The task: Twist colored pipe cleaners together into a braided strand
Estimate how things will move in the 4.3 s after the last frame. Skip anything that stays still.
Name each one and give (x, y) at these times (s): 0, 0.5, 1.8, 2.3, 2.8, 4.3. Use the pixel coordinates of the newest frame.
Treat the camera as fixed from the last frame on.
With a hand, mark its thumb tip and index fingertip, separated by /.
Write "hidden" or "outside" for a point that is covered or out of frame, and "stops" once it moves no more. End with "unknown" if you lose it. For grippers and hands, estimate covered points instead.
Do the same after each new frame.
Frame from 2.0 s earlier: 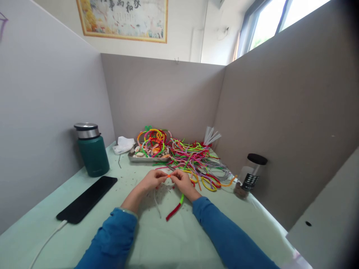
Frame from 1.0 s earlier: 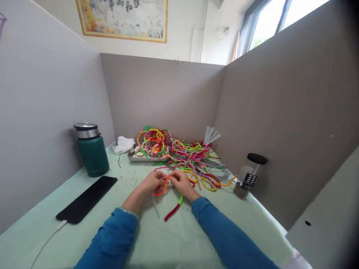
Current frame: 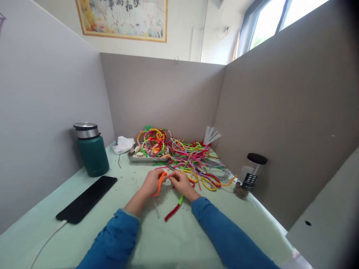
orange pipe cleaner: (160, 181) (155, 179) (165, 172) (161, 175) (163, 185) (163, 187)

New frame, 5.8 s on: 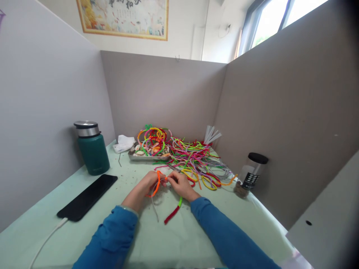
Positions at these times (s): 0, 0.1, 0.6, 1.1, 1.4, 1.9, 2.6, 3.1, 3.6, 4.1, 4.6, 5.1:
orange pipe cleaner: (159, 179) (159, 179) (148, 178) (144, 167) (144, 166) (143, 167) (144, 166) (142, 166) (139, 183) (139, 183) (138, 187) (137, 189)
left hand: (168, 175)/(166, 183) (168, 173)/(167, 183) (158, 162)/(159, 177) (166, 173)/(166, 173) (165, 177)/(168, 175) (166, 177)/(169, 176) (165, 176)/(167, 173) (166, 176)/(167, 177) stops

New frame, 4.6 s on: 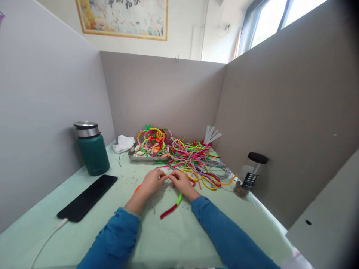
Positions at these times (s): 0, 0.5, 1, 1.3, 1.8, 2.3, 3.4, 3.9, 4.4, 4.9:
orange pipe cleaner: (138, 188) (137, 190) (163, 186) stops

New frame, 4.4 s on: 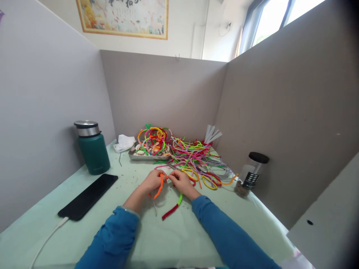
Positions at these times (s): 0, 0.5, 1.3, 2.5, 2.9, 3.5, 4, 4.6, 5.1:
orange pipe cleaner: (162, 183) (162, 182) (163, 182) (163, 182) (161, 182) (159, 179) (159, 177) (153, 173) (145, 169)
left hand: (166, 179)/(167, 181) (168, 176)/(168, 177) (169, 176)/(168, 176) (169, 176)/(165, 177) (169, 177)/(165, 178) (168, 171)/(165, 177) (169, 171)/(169, 174) (167, 175)/(167, 175) (168, 174)/(168, 174)

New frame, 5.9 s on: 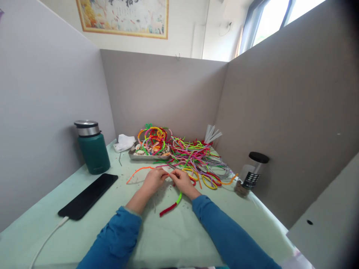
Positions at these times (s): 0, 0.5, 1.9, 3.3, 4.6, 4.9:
orange pipe cleaner: (144, 168) (140, 177) (167, 177) (164, 182) (153, 175) (154, 174)

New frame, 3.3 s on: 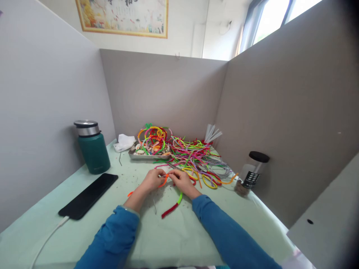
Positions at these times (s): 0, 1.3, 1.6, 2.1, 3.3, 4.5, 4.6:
orange pipe cleaner: (164, 182) (153, 174) (154, 173) (151, 170) (155, 167) (157, 168) (157, 168)
left hand: (165, 179)/(166, 179) (170, 173)/(166, 181) (168, 176)/(165, 181) stops

